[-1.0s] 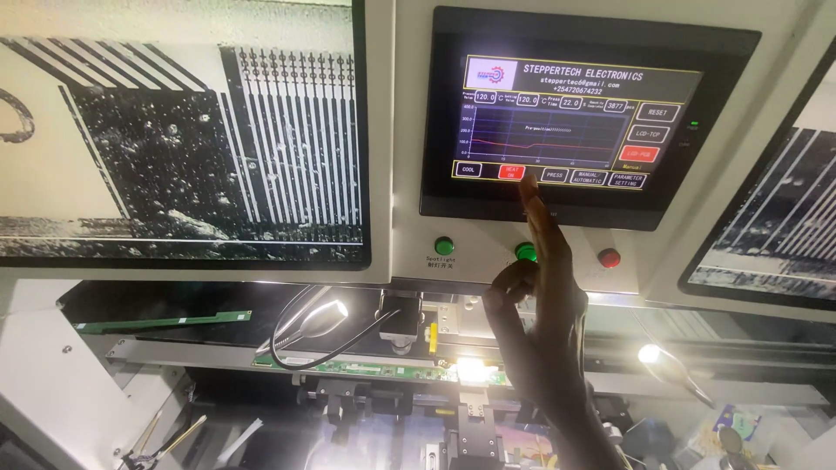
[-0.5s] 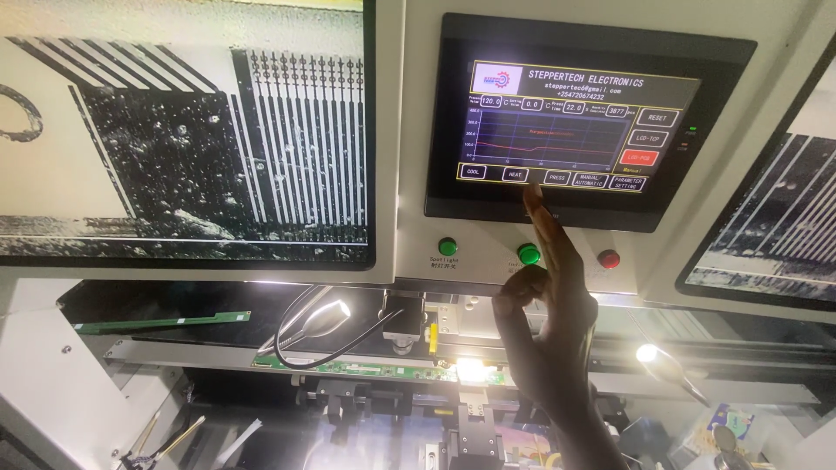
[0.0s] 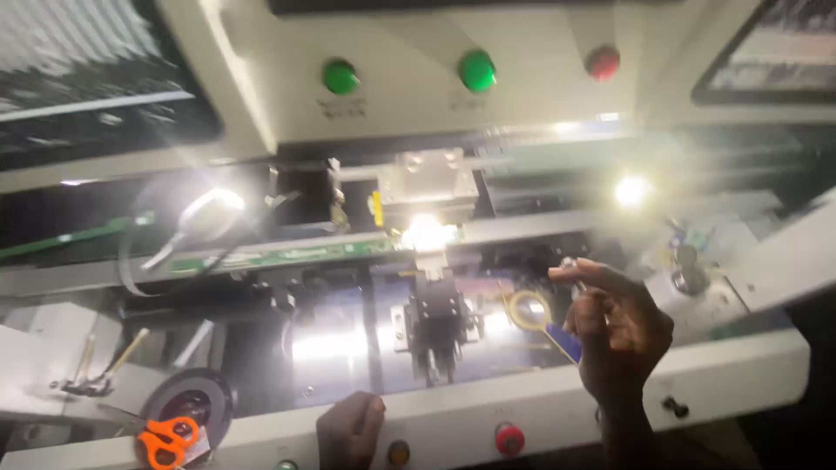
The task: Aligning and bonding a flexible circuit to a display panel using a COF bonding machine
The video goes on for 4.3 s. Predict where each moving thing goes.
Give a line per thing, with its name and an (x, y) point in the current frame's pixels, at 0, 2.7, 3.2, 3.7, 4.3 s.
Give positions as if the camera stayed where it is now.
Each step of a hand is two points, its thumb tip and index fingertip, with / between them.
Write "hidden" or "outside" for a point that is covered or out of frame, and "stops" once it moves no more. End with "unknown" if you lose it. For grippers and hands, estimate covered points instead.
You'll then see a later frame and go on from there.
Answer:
wooden cotton swab: hidden hidden (666, 330) (608, 329) (586, 356)
hinged clamp arm with flexible circuit: (430, 264) (430, 264) (430, 264) (430, 264) (442, 240)
right hand: (586, 294)/(578, 270) (568, 281)/(560, 281) (669, 337)/(666, 335) (609, 336)/(610, 332) (584, 367)/(585, 363)

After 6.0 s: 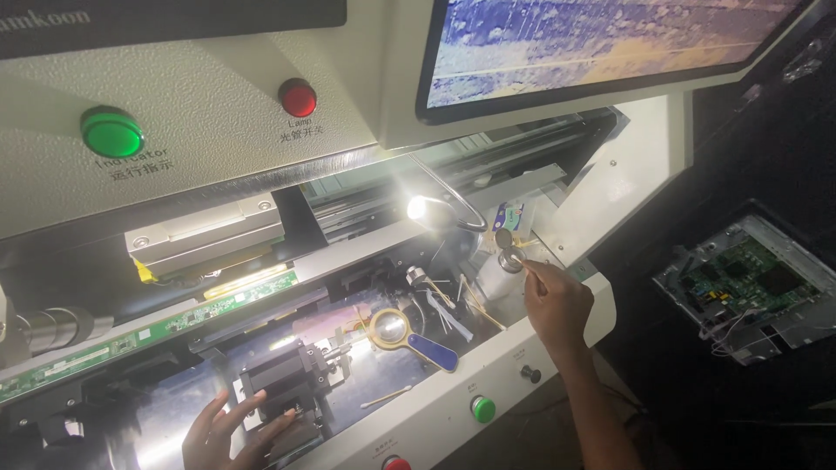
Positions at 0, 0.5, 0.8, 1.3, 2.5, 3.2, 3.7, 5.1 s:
wooden cotton swab: (525, 265) (521, 264) (521, 267) (519, 264) (238, 279) (230, 286) (238, 277) (253, 273)
hinged clamp arm with flexible circuit: (295, 436) (300, 442) (302, 446) (303, 452) (337, 440) stops
left hand: (286, 421)/(287, 409) (287, 413)/(288, 411) (277, 421)/(288, 413) (268, 450)/(280, 419) outside outside outside outside
right hand: (530, 273)/(526, 259) (534, 272)/(527, 259) (533, 274)/(525, 260) (532, 274)/(524, 260) (273, 282)/(246, 283) (264, 288)/(233, 282) (279, 280)/(244, 278) (270, 274)/(253, 277)

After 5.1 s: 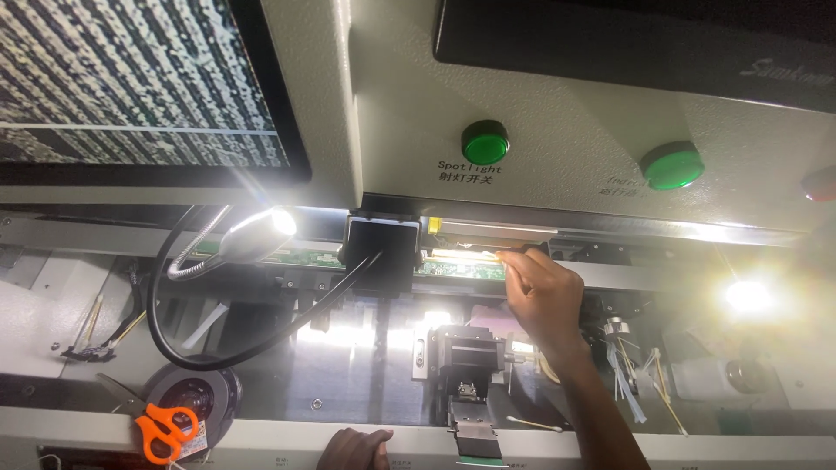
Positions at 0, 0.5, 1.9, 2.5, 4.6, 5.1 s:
wooden cotton swab: (494, 253) (482, 254) (469, 249) (463, 247) (768, 383) (773, 384)
right hand: (506, 261)/(495, 258) (496, 264)/(485, 257) (482, 265)/(475, 257) (483, 263)/(468, 254) (787, 401)/(775, 381) (794, 404)/(778, 383)

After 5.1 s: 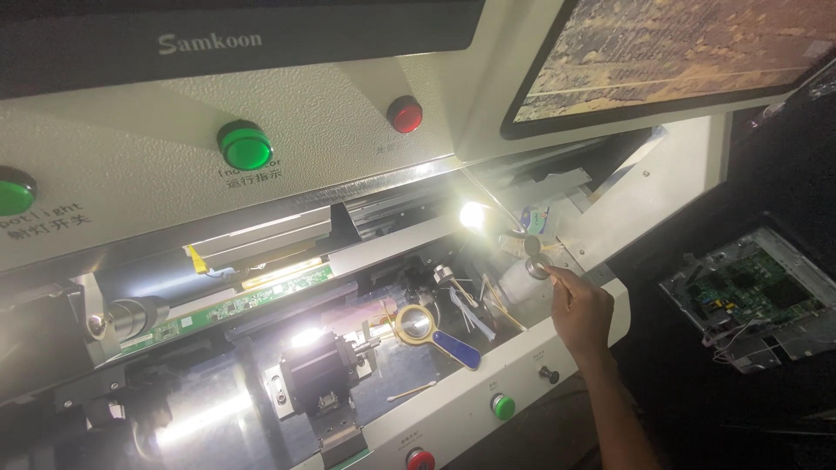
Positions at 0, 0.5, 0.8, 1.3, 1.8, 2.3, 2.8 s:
wooden cotton swab: (545, 269) (504, 263) (312, 279) (277, 273) (290, 268) stops
right hand: (559, 277)/(548, 266) (517, 275)/(505, 263) (327, 289)/(313, 288) (304, 279)/(283, 276) (321, 270)/(296, 271) (333, 270)/(306, 269) (324, 271)/(299, 272)

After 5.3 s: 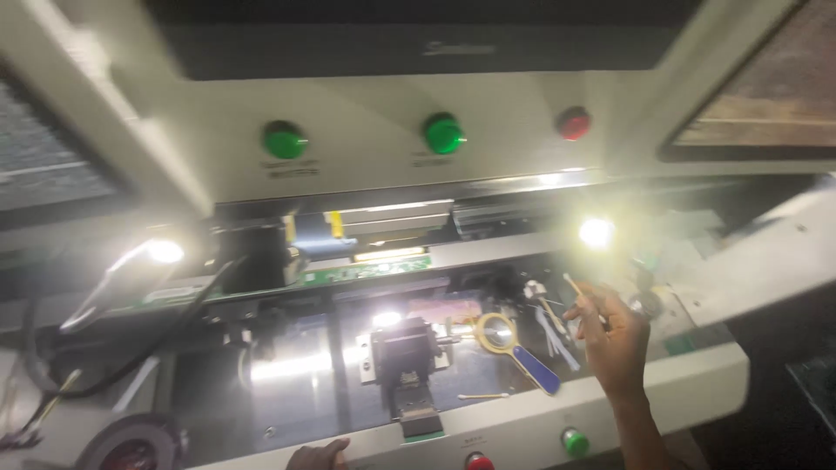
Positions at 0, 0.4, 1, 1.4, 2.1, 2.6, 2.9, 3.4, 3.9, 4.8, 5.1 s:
wooden cotton swab: (575, 286) (380, 255) (394, 250) (391, 252) (409, 249) (369, 257) (386, 254) (432, 256) (500, 343) (433, 351) (427, 351)
hinged clamp arm with flexible circuit: (418, 415) (418, 415) (418, 415) (418, 415) (418, 415) (418, 415) (418, 415) (418, 415) (416, 405) (413, 370) (414, 370)
left hand: (345, 460)/(351, 435) (349, 460)/(356, 441) (351, 462)/(359, 444) (347, 459)/(356, 445) (353, 463)/(356, 443) (351, 463)/(358, 442) (350, 465)/(356, 445) (349, 459)/(356, 441) (397, 419)/(385, 383) (399, 388)/(393, 377) (401, 388)/(394, 376)
right hand: (585, 302)/(575, 285) (396, 268)/(382, 259) (409, 259)/(398, 254) (409, 263)/(397, 257) (427, 257)/(416, 249) (380, 265)/(377, 267) (395, 261)/(398, 267) (436, 257)/(429, 254) (508, 347)/(504, 342) (446, 359)/(443, 362) (441, 353)/(437, 351)

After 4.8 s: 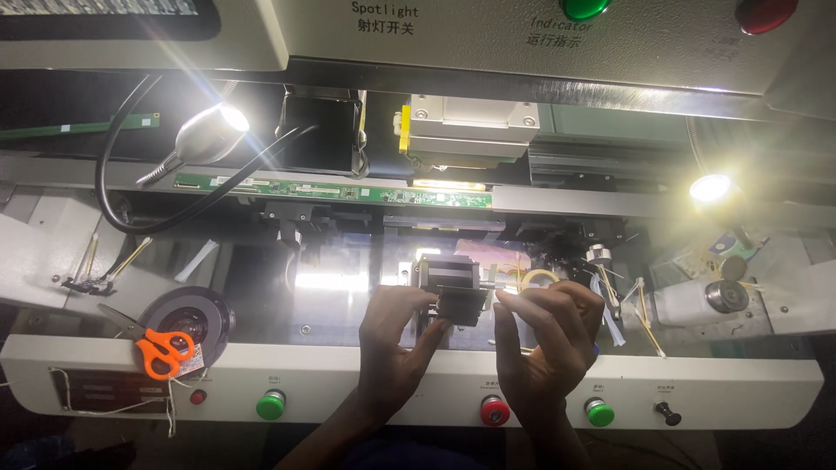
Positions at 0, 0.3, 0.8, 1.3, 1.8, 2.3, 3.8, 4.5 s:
wooden cotton swab: (491, 287) (484, 287) (482, 287) (479, 290) (474, 292) (466, 291) (429, 261) (500, 255)
right hand: (503, 298)/(499, 301) (498, 291)/(494, 289) (501, 294)/(493, 290) (499, 290)/(489, 295) (491, 285)/(483, 298) (483, 282)/(475, 292) (441, 256)/(437, 271) (523, 266)/(514, 269)

